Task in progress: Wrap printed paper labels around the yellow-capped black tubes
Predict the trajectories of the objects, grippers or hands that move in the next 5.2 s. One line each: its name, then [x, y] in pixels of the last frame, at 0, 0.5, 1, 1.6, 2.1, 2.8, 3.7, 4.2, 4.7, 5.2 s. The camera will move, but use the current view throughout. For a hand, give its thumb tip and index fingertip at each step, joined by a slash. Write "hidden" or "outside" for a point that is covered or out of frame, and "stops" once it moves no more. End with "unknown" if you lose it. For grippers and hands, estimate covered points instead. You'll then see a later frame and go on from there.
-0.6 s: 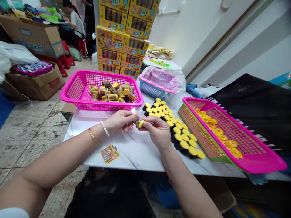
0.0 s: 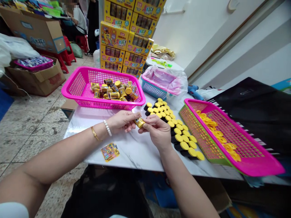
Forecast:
yellow-capped black tube with printed label: [140, 122] [138, 114] hidden hidden hidden hidden hidden hidden hidden hidden
yellow-capped black tube: hidden hidden [152, 116] [152, 116] [152, 116] [152, 116] [152, 116] [152, 119] [147, 118] [144, 119]
yellow printed label: [111, 151] [111, 151] [111, 150] [130, 130] [144, 116] [140, 115] [138, 119] [140, 118] [136, 115] [137, 117]
left hand: [145, 112]/[139, 122] [133, 102]/[135, 117] [136, 113]/[130, 118] [144, 121]/[135, 123] [142, 110]/[136, 114] [141, 117]/[140, 120] [141, 116]/[135, 117] [142, 115]/[138, 115] [138, 112]/[136, 113] [140, 110]/[137, 116]
right hand: [143, 125]/[145, 123] [140, 114]/[141, 111] [112, 147]/[109, 143] [143, 120]/[141, 119] [146, 112]/[142, 118] [140, 116]/[138, 121] [151, 116]/[154, 115] [150, 119]/[152, 114] [150, 119]/[150, 114] [144, 123]/[148, 118]

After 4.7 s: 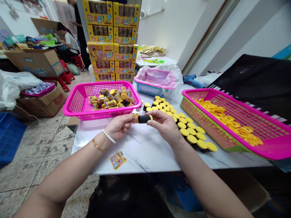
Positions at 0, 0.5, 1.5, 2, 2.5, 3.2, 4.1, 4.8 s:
yellow-capped black tube: [145, 119] [141, 121] [139, 122] [137, 127] [138, 127] hidden hidden hidden
yellow printed label: [135, 118] [136, 120] [137, 121] [136, 127] [137, 127] hidden hidden hidden
yellow printed label: [118, 160] [118, 160] [118, 160] [118, 160] [118, 160] [118, 160] [134, 116] [142, 119]
left hand: [135, 116]/[134, 117] [136, 114]/[135, 119] [143, 127]/[142, 121] [140, 116]/[138, 124] [141, 115]/[141, 128] [130, 119]/[131, 121] [138, 114]/[133, 121] [137, 112]/[134, 119]
right hand: [147, 120]/[146, 115] [142, 125]/[145, 119] [140, 127]/[143, 121] [142, 129]/[141, 121] [140, 130]/[141, 125] [128, 106]/[125, 101] [142, 117]/[141, 110] [142, 115]/[143, 122]

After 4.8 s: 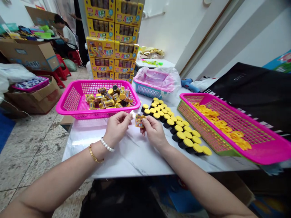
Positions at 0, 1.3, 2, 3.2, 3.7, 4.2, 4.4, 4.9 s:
yellow printed label: [140, 121] [137, 126] [133, 118] [134, 122] [133, 121] [134, 121] stops
yellow-capped black tube: [156, 116] [157, 116] [142, 117] [143, 124] [142, 122] [144, 123] [147, 122] [147, 120]
left hand: [136, 114]/[132, 120] [138, 123]/[137, 125] [130, 117]/[132, 116] [136, 118]/[134, 120] [132, 117]/[132, 119] [133, 119]/[133, 119] stops
right hand: [141, 117]/[141, 124] [151, 115]/[156, 114] [147, 118]/[145, 113] [144, 120]/[147, 122] [142, 124]/[147, 121] [142, 126]/[148, 120] [145, 123]/[150, 120] [149, 119]/[151, 118]

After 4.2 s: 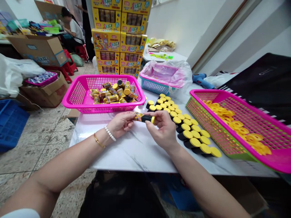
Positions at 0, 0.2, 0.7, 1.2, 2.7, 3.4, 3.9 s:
yellow-capped black tube: [148, 119] [151, 118] [152, 116] [148, 120] [142, 120] [140, 122] [140, 123]
left hand: [137, 115]/[137, 115] [138, 114]/[135, 115] [138, 116]/[136, 116] [140, 115]/[136, 116] [145, 124]/[142, 117] [141, 112]/[137, 121] [143, 114]/[139, 122]
right hand: [146, 122]/[153, 117] [149, 119]/[155, 116] [153, 115]/[156, 114] [146, 119]/[151, 118] [143, 125]/[147, 120] [141, 125]/[139, 117] [141, 125]/[139, 119]

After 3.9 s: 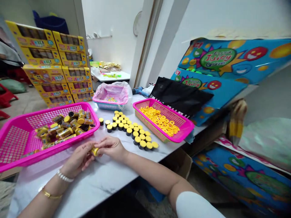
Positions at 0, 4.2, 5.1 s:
stack of yellow printed labels: hidden [208, 135] [116, 184]
left hand: [95, 143]/[98, 148] [122, 176]/[119, 165] [117, 196]/[114, 173]
right hand: [96, 154]/[95, 148] [206, 140]/[210, 135] [119, 188]/[115, 170]

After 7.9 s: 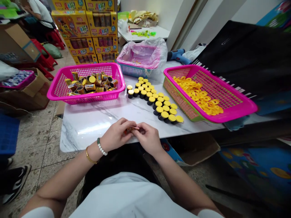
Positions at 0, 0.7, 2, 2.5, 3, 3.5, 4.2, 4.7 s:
stack of yellow printed labels: [134, 128] [131, 122] [111, 124] [113, 122] [114, 121] [113, 124] [109, 125] [106, 125]
yellow-capped black tube: [179, 120] [179, 120] [179, 120] [179, 120] [179, 120] [185, 122] [128, 122] [128, 122]
left hand: [130, 134]/[137, 126] [134, 124]/[131, 122] [110, 119]/[110, 122] [110, 123]/[108, 119] [113, 121]/[114, 118] [111, 122]/[112, 123] [105, 131]/[108, 128] [94, 139]/[98, 142]
right hand: [134, 130]/[134, 131] [147, 122]/[151, 123] [113, 121]/[116, 117] [135, 114]/[133, 109] [166, 121]/[163, 115] [181, 123]/[191, 116] [110, 131]/[110, 130] [105, 125]/[106, 135]

